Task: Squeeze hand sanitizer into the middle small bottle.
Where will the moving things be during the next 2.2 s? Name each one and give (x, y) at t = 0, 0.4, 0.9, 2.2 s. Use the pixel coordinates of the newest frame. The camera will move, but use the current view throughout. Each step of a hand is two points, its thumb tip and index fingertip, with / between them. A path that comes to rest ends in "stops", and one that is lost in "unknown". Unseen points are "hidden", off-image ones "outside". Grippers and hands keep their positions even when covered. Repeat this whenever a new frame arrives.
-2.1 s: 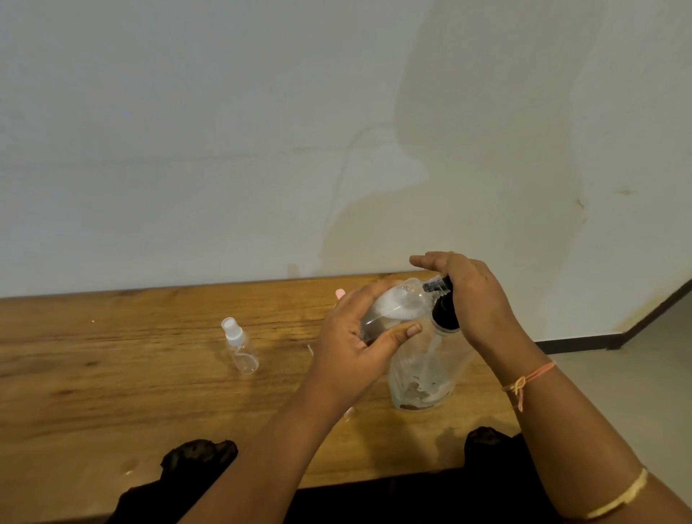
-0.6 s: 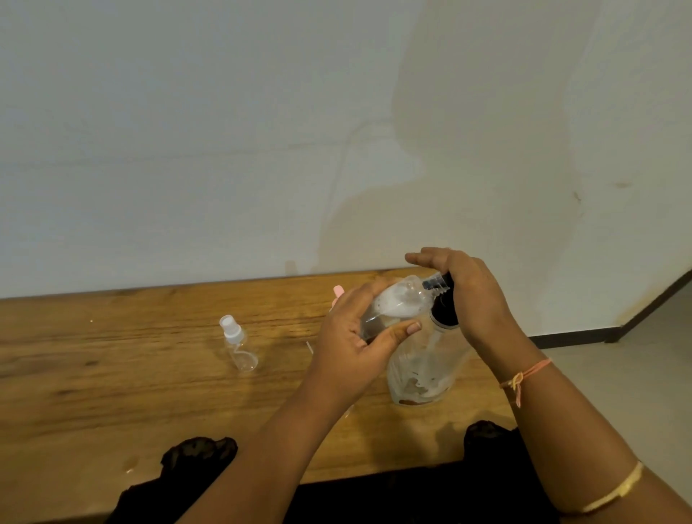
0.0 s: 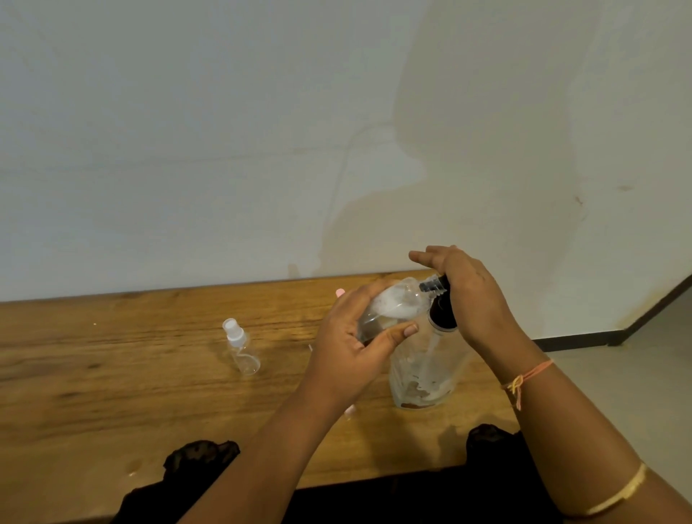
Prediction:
right hand: (447, 253)/(403, 250) (450, 261)/(404, 259) (444, 277)/(408, 262) (450, 259)/(406, 252)

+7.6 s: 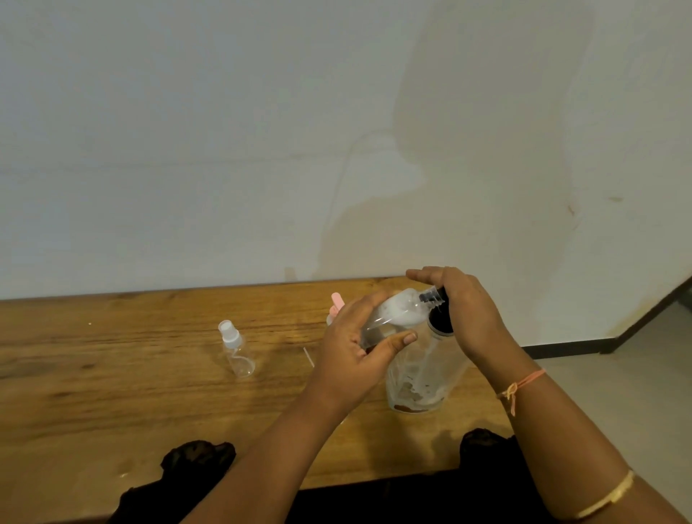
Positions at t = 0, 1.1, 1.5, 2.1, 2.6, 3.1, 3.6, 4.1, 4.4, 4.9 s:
right hand: (434, 282)/(405, 271) (438, 269)/(399, 264) (428, 290)/(413, 269) (438, 272)/(402, 268) (439, 291)/(411, 270) (440, 286)/(411, 271) (436, 283)/(405, 275) (438, 292)/(410, 274) (447, 266)/(399, 262) (445, 265)/(400, 263)

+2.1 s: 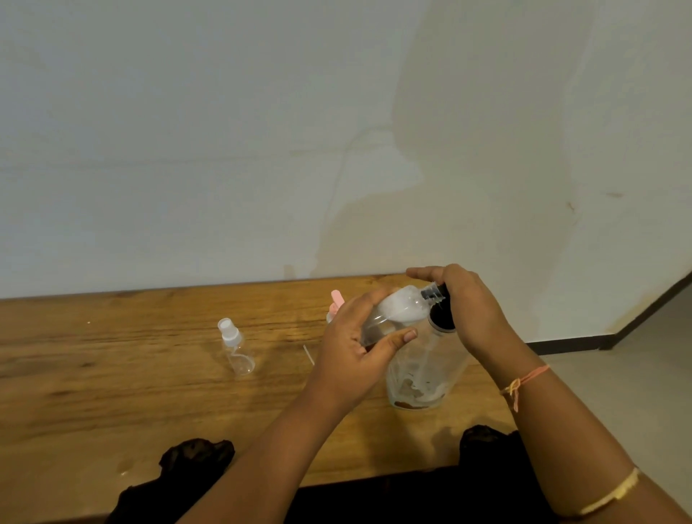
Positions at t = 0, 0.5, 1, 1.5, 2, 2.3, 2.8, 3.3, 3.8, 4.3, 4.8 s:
right hand: (438, 268)/(402, 265) (440, 287)/(411, 266) (441, 282)/(411, 267) (437, 279)/(405, 272) (439, 289)/(411, 271) (447, 262)/(400, 258) (446, 261)/(400, 260) (443, 260)/(400, 263) (434, 262)/(400, 268) (450, 268)/(396, 271) (441, 271)/(402, 263)

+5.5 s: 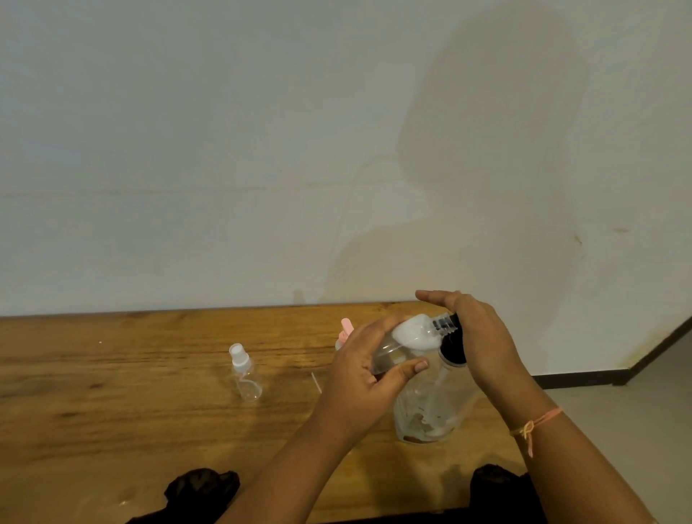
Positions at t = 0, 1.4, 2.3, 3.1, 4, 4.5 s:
right hand: (455, 304)/(411, 297) (445, 297)/(417, 293) (455, 320)/(417, 306) (452, 292)/(419, 295) stops

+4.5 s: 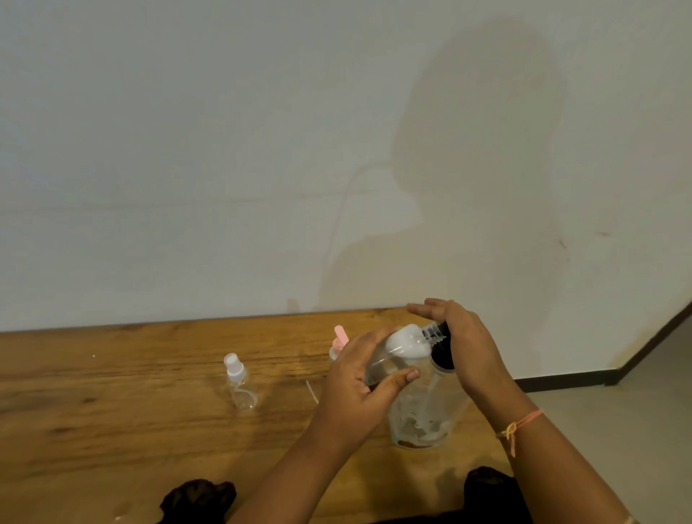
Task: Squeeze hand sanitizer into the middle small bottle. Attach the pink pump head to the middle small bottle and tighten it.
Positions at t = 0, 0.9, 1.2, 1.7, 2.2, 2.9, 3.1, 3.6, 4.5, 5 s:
small clear bottle with white contents: (397, 352) (398, 351) (395, 349) (397, 349) (393, 353) (361, 361) (330, 369) (299, 396) (285, 388) (281, 384)
pink spray pump head with tube: (313, 392) (313, 392) (313, 392) (313, 392) (313, 392) (313, 392) (313, 392) (313, 392) (328, 399) (351, 379)
left hand: (421, 367)/(406, 324) (420, 367)/(405, 324) (418, 364)/(402, 322) (420, 366)/(404, 322) (419, 370)/(403, 329) (397, 390)/(365, 335) (362, 385)/(338, 344) (327, 406)/(310, 384) (306, 400)/(289, 381) (301, 393)/(282, 373)
right hand: (442, 301)/(405, 305) (447, 305)/(407, 314) (443, 298)/(409, 299) (442, 296)/(408, 299) (446, 304)/(398, 313) (438, 283)/(414, 295) (446, 279)/(423, 297) (378, 342)/(365, 324) (329, 408)/(330, 392) (347, 379)/(338, 377)

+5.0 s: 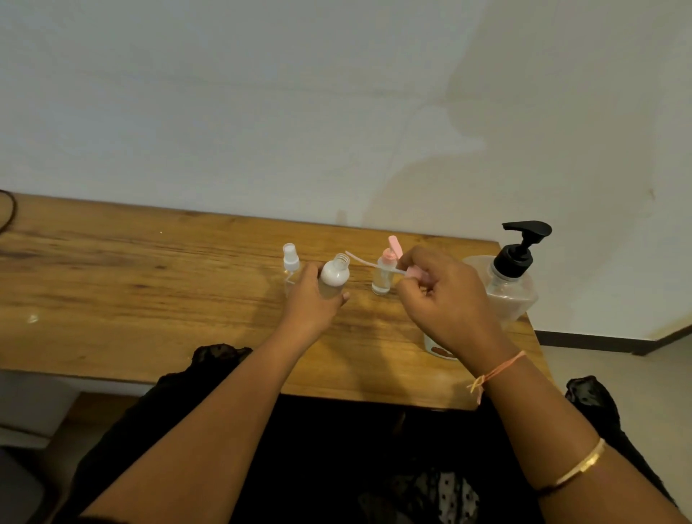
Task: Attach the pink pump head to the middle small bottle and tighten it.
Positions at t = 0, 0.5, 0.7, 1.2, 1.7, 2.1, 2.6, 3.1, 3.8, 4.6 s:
small clear bottle with white contents: (333, 278) (351, 292) (357, 295) (368, 294) (376, 293) (384, 299) (388, 300) (389, 298) (386, 300) (378, 300)
pink spray pump head with tube: (412, 273) (400, 272) (387, 281) (399, 270) (391, 254) (398, 255) (405, 255) (399, 248) (396, 251) (389, 251)
left hand: (351, 288)/(335, 268) (362, 304)/(357, 281) (370, 311)/(366, 282) (384, 312)/(383, 280) (396, 313)/(388, 281) (403, 317)/(400, 283) (409, 317)/(405, 286) (405, 314)/(406, 288) (403, 310)/(402, 294) (398, 312)/(397, 296)
right hand: (408, 274)/(395, 273) (391, 272)/(390, 252) (384, 285)/(375, 271) (378, 272)/(401, 286) (373, 266)/(385, 242) (373, 267)/(389, 235) (370, 262)/(384, 238) (383, 258)/(374, 236) (379, 260)/(371, 257) (373, 259)/(363, 262)

